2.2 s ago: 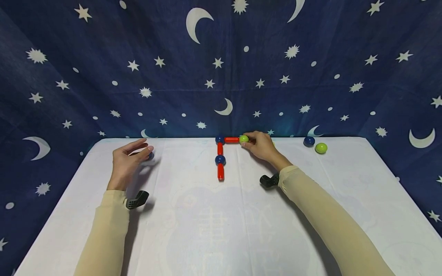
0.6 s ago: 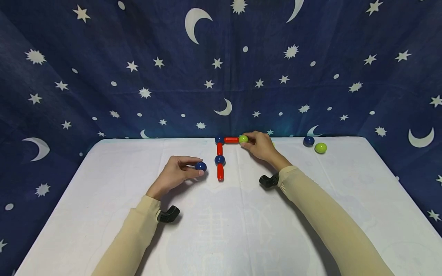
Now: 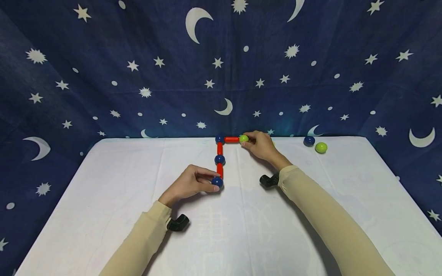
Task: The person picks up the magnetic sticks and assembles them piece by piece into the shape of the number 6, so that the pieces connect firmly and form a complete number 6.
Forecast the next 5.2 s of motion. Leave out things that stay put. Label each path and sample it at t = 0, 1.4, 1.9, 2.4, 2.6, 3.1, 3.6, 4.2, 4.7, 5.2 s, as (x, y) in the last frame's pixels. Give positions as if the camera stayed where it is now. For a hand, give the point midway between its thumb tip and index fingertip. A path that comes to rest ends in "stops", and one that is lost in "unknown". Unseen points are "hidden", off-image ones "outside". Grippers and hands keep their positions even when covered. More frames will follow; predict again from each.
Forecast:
yellow-green magnetic stick: hidden hidden hidden hidden (275, 147) (276, 145) (277, 148) (279, 144) (256, 151) (239, 156)
left hand: (220, 185) (220, 157) stops
right hand: (245, 139) (245, 139) (245, 138) (262, 136) (269, 140) (277, 144) (279, 147) (278, 143) (255, 151) (237, 157)

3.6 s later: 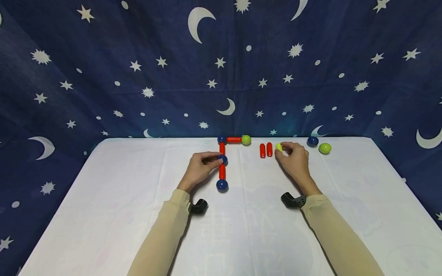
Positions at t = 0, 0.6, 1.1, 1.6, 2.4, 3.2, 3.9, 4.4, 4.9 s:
yellow-green magnetic stick: (280, 148) (282, 145) (259, 152) (241, 156) (236, 160) stops
right hand: (282, 147) (281, 143) (257, 151) (239, 157) (235, 160) (264, 146) (273, 145) (272, 148) (275, 148)

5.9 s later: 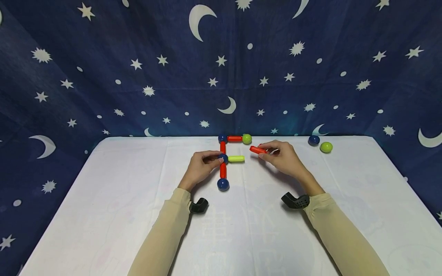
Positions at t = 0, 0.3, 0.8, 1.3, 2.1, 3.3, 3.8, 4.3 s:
red magnetic stick: (258, 150) (254, 153) (253, 160) (249, 166) (244, 175) (238, 184) stops
right hand: (261, 153) (258, 155) (255, 162) (252, 169) (246, 178) (241, 185) stops

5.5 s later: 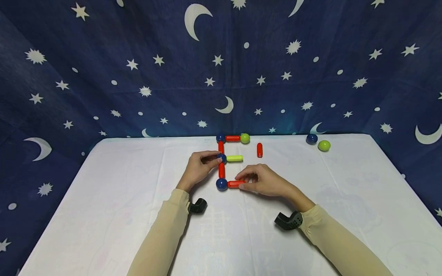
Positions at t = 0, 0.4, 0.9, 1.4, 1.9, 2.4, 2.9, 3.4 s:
lime green magnetic ball: (324, 146) (324, 146) (324, 146) (324, 146) (324, 146) (324, 146) (325, 145) (313, 143)
right hand: (239, 185) (243, 179) (249, 170) (259, 162) (284, 148) (324, 139) (327, 143) (316, 141)

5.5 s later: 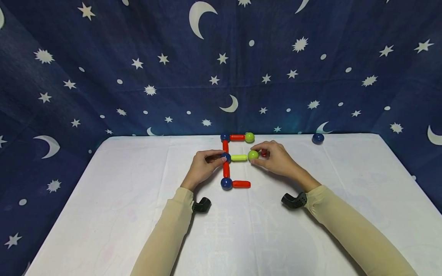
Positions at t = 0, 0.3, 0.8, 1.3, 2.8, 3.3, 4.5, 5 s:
red magnetic stick: (264, 153) (264, 153) (264, 153) (264, 153) (265, 150) (265, 152) (255, 170) (255, 171)
right hand: (253, 157) (252, 157) (254, 156) (264, 147) (264, 150) (266, 150) (256, 169) (258, 167)

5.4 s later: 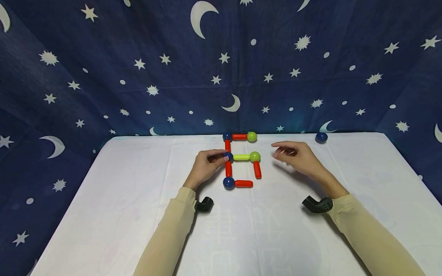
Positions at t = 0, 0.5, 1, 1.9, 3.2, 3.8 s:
blue magnetic ball: (321, 137) (321, 137) (322, 138) (315, 139) (261, 174) (259, 182)
right hand: (275, 151) (305, 135) (323, 132) (317, 137) (262, 176) (259, 184)

